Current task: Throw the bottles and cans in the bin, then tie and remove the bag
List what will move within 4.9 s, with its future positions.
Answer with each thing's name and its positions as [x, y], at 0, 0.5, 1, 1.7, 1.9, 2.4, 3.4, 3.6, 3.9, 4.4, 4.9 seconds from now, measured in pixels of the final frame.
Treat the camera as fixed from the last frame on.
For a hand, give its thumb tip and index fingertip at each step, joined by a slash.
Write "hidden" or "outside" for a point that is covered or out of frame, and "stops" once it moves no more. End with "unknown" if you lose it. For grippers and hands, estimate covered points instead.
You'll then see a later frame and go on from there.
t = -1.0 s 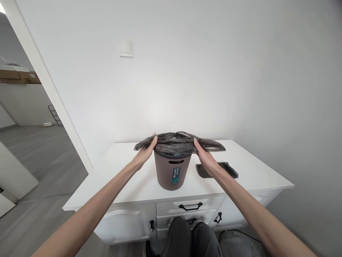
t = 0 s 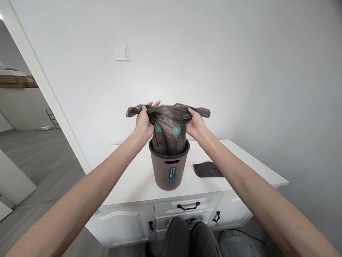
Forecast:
translucent black trash bag of bottles: [169, 128] [178, 115] [202, 127] [200, 139] [200, 139] [202, 140] [204, 139] [203, 138] [203, 138] [200, 138] [222, 126]
left hand: [145, 103]/[152, 103] [138, 74]/[143, 75] [176, 66]/[184, 80] [204, 72]/[200, 91] [205, 74]/[202, 94] [212, 70]/[205, 92] [211, 71]/[206, 91] [211, 68]/[206, 88] [211, 67]/[203, 87] [206, 68]/[198, 86] [195, 54]/[198, 63]
right hand: [187, 107]/[183, 107] [216, 71]/[208, 71] [253, 57]/[256, 68] [226, 67]/[215, 98] [220, 70]/[212, 98] [217, 72]/[214, 98] [218, 71]/[218, 96] [218, 69]/[217, 95] [219, 67]/[219, 93] [209, 77]/[217, 95] [303, 22]/[320, 41]

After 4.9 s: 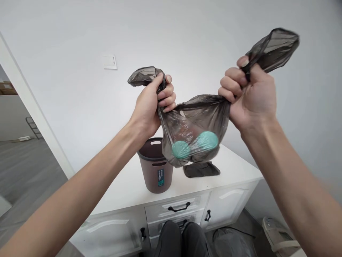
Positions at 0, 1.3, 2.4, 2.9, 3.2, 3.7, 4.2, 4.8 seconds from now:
translucent black trash bag of bottles: [192, 131] [193, 188] [193, 188] [205, 186] [201, 188] [195, 192] [201, 198] [202, 190]
left hand: [165, 74]/[167, 82] [216, 114]/[205, 132] [206, 147]/[213, 146] [214, 163]/[179, 141] [203, 164]/[190, 152] [191, 164]/[191, 172] [192, 165]/[188, 172] [194, 169]/[196, 179]
right hand: [236, 55]/[246, 69] [197, 145]/[196, 146] [181, 160]/[178, 157] [191, 137]/[184, 147] [190, 142]/[186, 159] [195, 152]/[199, 166] [205, 161]/[214, 176] [212, 157]/[206, 157]

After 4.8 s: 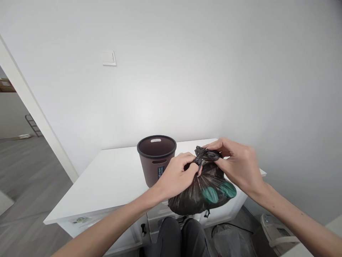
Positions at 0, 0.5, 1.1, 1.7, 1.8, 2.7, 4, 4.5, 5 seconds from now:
translucent black trash bag of bottles: [203, 187] [205, 190] [194, 189] [191, 194] [195, 197] hidden [186, 147] [189, 146] [189, 146]
left hand: [195, 166]/[197, 176] [197, 146]/[207, 157] [186, 148]/[190, 156] [161, 163]/[163, 169] [163, 162]/[164, 168] [134, 158]/[141, 158] [136, 172]/[139, 180] stops
right hand: [213, 154]/[207, 154] [218, 154]/[209, 160] [210, 165]/[203, 168] [226, 185]/[223, 188] [227, 186]/[225, 189] unknown

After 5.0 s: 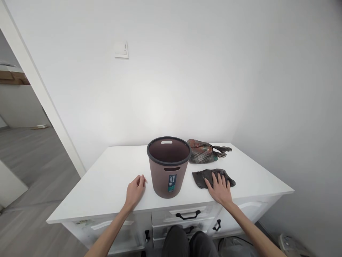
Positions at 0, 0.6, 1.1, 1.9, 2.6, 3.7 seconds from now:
empty black bin liner: [213, 178] [210, 192] [217, 200] [225, 202] [230, 209] [269, 236]
left hand: [144, 175]/[145, 185] [142, 185]/[144, 195] [143, 188]/[144, 196] [209, 193]/[199, 202] [194, 196]/[192, 204] [230, 246]/[221, 241]
right hand: [207, 181]/[214, 173] [206, 208]/[203, 189] [220, 194]/[212, 185] [229, 179]/[218, 168] [241, 176]/[229, 175] [289, 179]/[279, 194]

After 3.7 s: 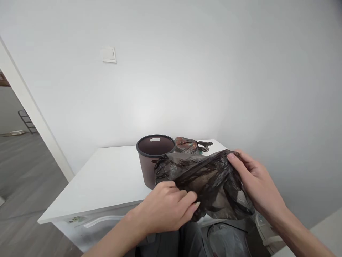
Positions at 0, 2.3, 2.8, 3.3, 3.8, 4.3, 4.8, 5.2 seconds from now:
empty black bin liner: [206, 183] [159, 162] [155, 155] [155, 148] [157, 149] [152, 149] [156, 157] [154, 156]
left hand: [195, 205]/[191, 205] [142, 171]/[147, 144] [149, 161]/[146, 133] [144, 133]/[145, 138] [136, 139]/[144, 148] [131, 150]/[134, 158] unknown
right hand: [226, 153]/[225, 166] [173, 143]/[169, 140] [153, 156]/[151, 149] [154, 142]/[149, 139] [169, 138]/[166, 144] [179, 154]/[178, 149] [180, 181]/[174, 178] [174, 157]/[169, 145]

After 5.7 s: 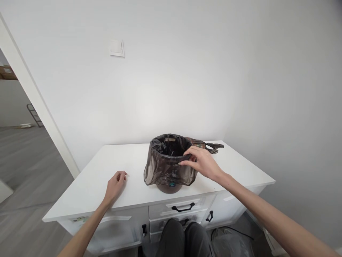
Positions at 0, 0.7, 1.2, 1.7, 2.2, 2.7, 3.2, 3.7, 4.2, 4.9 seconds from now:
translucent black trash bag of bottles: [199, 145] [199, 145] [199, 145] [199, 145] [185, 147] [166, 153] [165, 155] [165, 159] [176, 163] [182, 166]
brown plastic waste bin: [170, 166] [226, 161] [228, 161] stops
empty black bin liner: [170, 158] [231, 154] [235, 156] stops
left hand: [125, 173]/[127, 177] [126, 173]/[126, 179] [127, 172]/[127, 177] [127, 171]/[126, 180] [128, 172]/[128, 179] [129, 173]/[129, 180] [129, 173]/[129, 179] [141, 172]/[141, 176] [164, 171]/[170, 169] [159, 166]/[162, 164]
right hand: [178, 161]/[184, 160] [238, 155]/[242, 153] [236, 158]/[242, 151] [190, 161]/[194, 151] [195, 147]/[199, 143] [190, 153]/[190, 150] [182, 167]/[179, 162] [176, 169]/[173, 167] [172, 176]/[175, 175] [191, 185]/[192, 184]

